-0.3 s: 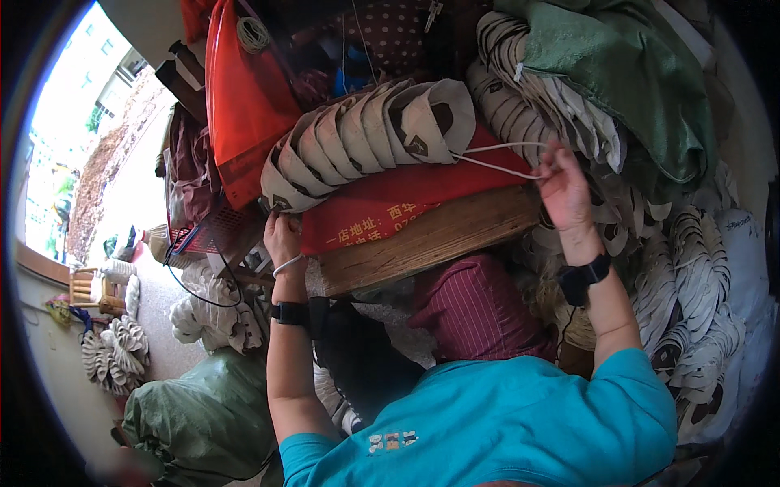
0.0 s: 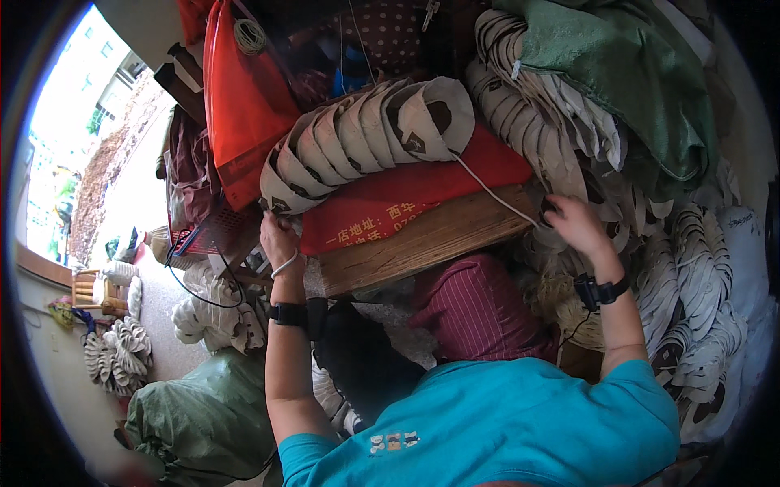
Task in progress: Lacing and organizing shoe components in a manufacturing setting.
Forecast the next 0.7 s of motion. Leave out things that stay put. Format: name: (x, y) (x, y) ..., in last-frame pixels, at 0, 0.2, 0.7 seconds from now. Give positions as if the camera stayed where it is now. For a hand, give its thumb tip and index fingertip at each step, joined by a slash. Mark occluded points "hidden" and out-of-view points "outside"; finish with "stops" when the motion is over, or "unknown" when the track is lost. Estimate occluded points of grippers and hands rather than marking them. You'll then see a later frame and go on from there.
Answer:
white lacing cord: (495, 196) (492, 224) (458, 203)
left hand: (272, 209)/(280, 205) (285, 187)/(286, 194) (306, 200)/(293, 192)
right hand: (554, 204)/(553, 192) (493, 167)/(494, 150) (397, 135)/(387, 138)

